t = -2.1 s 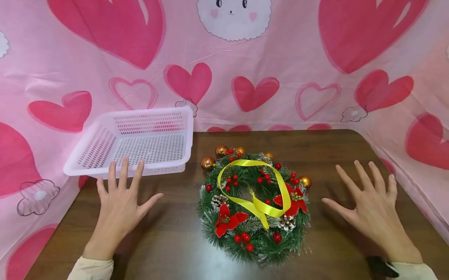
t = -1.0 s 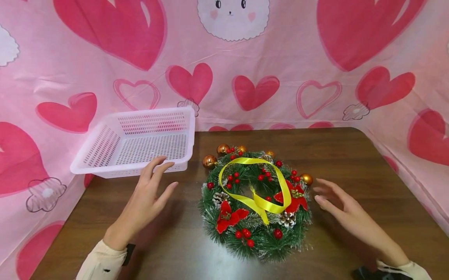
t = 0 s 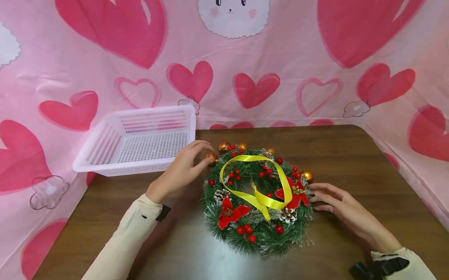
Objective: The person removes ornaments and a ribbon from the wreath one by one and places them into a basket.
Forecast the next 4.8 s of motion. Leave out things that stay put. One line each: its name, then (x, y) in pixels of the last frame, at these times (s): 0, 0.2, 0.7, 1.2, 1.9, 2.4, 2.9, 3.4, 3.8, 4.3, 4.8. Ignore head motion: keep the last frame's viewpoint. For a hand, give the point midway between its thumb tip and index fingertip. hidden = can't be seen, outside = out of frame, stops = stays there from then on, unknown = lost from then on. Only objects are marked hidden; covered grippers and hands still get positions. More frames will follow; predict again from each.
shiny copper-gold ball ornament: (211, 159) (211, 157) (212, 157) (215, 158) (214, 155) (211, 152) (206, 148) (199, 143) (192, 138) (183, 133) (171, 129)
left hand: (213, 156) (218, 155) (216, 157) (218, 159) (217, 156) (215, 153) (210, 148) (202, 143) (194, 138) (184, 133) (172, 129)
right hand: (316, 191) (319, 191) (316, 194) (311, 200) stops

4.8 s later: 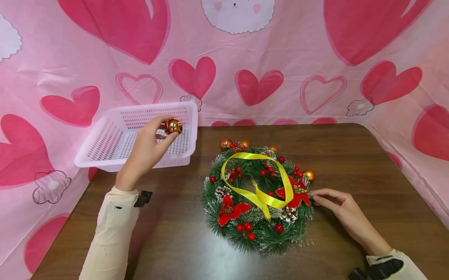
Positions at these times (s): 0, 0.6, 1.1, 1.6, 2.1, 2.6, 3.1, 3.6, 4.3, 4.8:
shiny copper-gold ball ornament: (173, 127) (166, 128) (163, 131) (174, 151) stops
left hand: (174, 126) (166, 126) (163, 130) (165, 132) (173, 132) (197, 134) (214, 133) (225, 134) (224, 136) (223, 138)

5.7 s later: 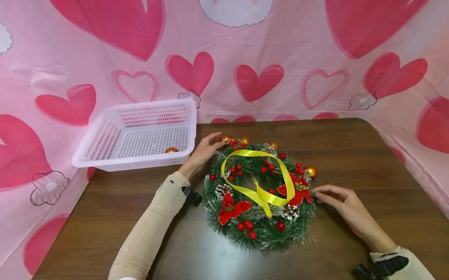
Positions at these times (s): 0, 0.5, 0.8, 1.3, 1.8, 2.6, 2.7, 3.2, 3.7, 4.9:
shiny copper-gold ball ornament: (227, 140) (224, 140) (223, 135) (222, 134) (219, 131) (219, 129) (220, 131) (219, 133) (216, 126) (178, 120)
left hand: (224, 137) (225, 139) (225, 133) (224, 131) (221, 127) (221, 127) (222, 129) (221, 131) (216, 124) (175, 118)

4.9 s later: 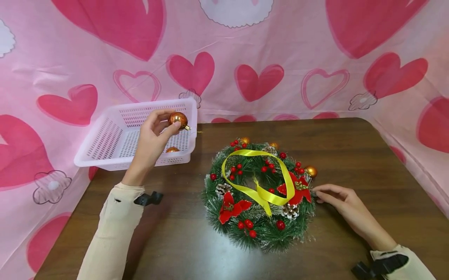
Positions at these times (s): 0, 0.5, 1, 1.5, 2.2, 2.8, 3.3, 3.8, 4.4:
shiny copper-gold ball ornament: (178, 121) (169, 124) (157, 124) (148, 132) (163, 137) stops
left hand: (175, 118) (167, 120) (154, 120) (148, 127) (149, 129) (151, 127) (169, 124) (205, 126) (230, 126)

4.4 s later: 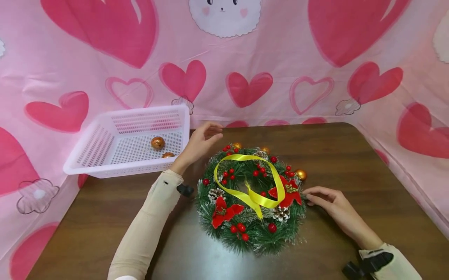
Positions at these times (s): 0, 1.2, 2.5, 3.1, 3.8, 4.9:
matte gold ball ornament: (236, 146) (236, 146) (228, 148) (228, 143) (223, 143) (214, 140)
left hand: (222, 131) (235, 140) (230, 146) (230, 142) (226, 142) (218, 140)
right hand: (307, 195) (303, 196) (299, 208) (298, 204) (303, 190) (302, 188)

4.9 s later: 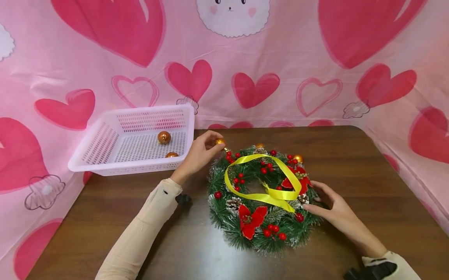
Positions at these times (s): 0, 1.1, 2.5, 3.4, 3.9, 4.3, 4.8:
matte gold ball ornament: (220, 142) (220, 142) (220, 135) (162, 135) (146, 132) (139, 134) (141, 139)
green Christmas wreath: (262, 199) (261, 198) (262, 199) (261, 209) stops
left hand: (223, 142) (223, 142) (221, 134) (159, 133) (144, 129) (135, 132) (138, 135)

